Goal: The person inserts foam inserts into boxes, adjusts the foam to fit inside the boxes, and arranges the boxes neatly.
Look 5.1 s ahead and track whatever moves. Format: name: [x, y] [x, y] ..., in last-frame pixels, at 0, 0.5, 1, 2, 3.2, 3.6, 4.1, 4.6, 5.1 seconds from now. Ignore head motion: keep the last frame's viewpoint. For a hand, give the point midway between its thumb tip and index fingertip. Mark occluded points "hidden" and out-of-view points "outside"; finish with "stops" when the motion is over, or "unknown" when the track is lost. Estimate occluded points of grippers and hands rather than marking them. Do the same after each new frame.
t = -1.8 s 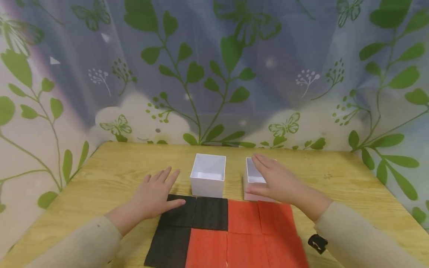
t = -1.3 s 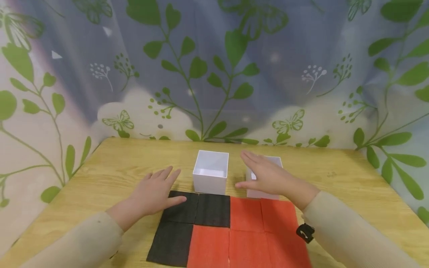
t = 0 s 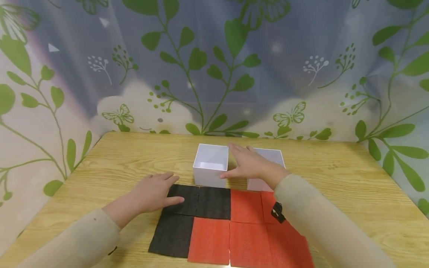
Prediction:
black foam square: [172, 234] [172, 234] [172, 234] [172, 234] [167, 236] [166, 236] [166, 237] [167, 235] [179, 199]
left hand: [183, 185] [185, 193] [178, 187] [166, 210] [154, 230] [164, 235] [167, 234] [169, 229] [180, 196]

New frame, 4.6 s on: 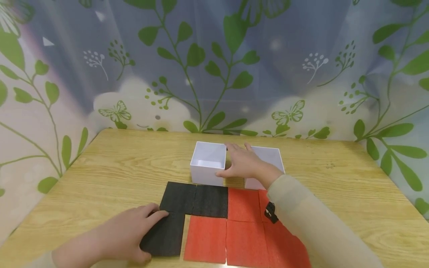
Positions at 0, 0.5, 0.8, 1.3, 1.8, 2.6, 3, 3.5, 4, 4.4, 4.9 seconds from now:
black foam square: [163, 234] [176, 198] [183, 182] [193, 168] [205, 160] [208, 156] stops
left hand: [165, 228] [177, 194] [183, 181] [193, 168] [203, 163] [204, 161] [202, 157] [203, 156] [203, 161] stops

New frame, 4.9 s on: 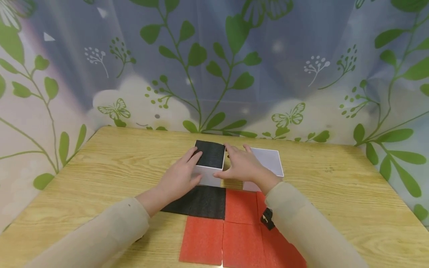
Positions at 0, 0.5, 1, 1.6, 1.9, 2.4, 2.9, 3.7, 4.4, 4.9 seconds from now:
left hand: [203, 162] [202, 164] [207, 153] [207, 146] [207, 147] [211, 148] [218, 149] [217, 150] [206, 151] [204, 150]

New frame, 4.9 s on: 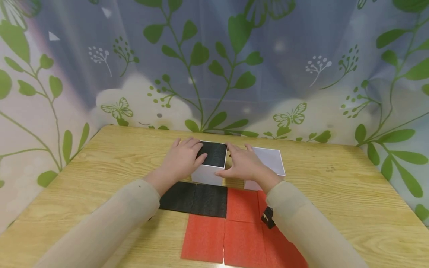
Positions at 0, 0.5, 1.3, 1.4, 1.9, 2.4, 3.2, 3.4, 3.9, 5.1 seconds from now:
left hand: [205, 149] [206, 149] [221, 156] [221, 156] [221, 156] [225, 154] [219, 168] [220, 167] [220, 167] [201, 164]

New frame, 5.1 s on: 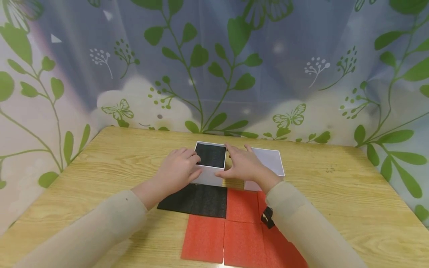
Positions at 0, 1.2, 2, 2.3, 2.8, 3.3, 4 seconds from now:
left hand: [201, 164] [212, 161] [223, 166] [223, 166] [222, 170] [213, 156] [200, 166]

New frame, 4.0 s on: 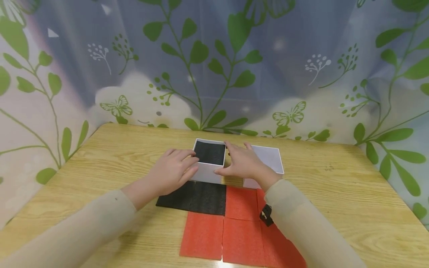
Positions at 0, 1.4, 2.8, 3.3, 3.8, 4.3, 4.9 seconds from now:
left hand: [199, 163] [193, 175] [185, 190] [180, 190] [183, 193] [184, 193] [183, 187]

